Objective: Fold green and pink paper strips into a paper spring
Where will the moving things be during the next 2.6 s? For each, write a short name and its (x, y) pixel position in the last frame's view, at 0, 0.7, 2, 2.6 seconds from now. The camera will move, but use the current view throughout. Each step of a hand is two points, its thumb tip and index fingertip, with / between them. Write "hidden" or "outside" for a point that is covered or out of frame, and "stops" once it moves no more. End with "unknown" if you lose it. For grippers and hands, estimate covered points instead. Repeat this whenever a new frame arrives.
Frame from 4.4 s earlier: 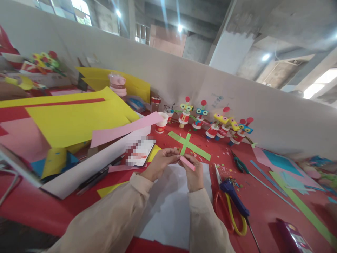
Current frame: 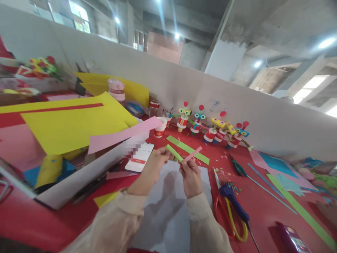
left hand: (173, 150)/(174, 149) (178, 161)/(177, 163) stops
right hand: (184, 161)/(183, 160) (180, 163)/(182, 162) (181, 162)/(182, 162) (178, 165)/(178, 160)

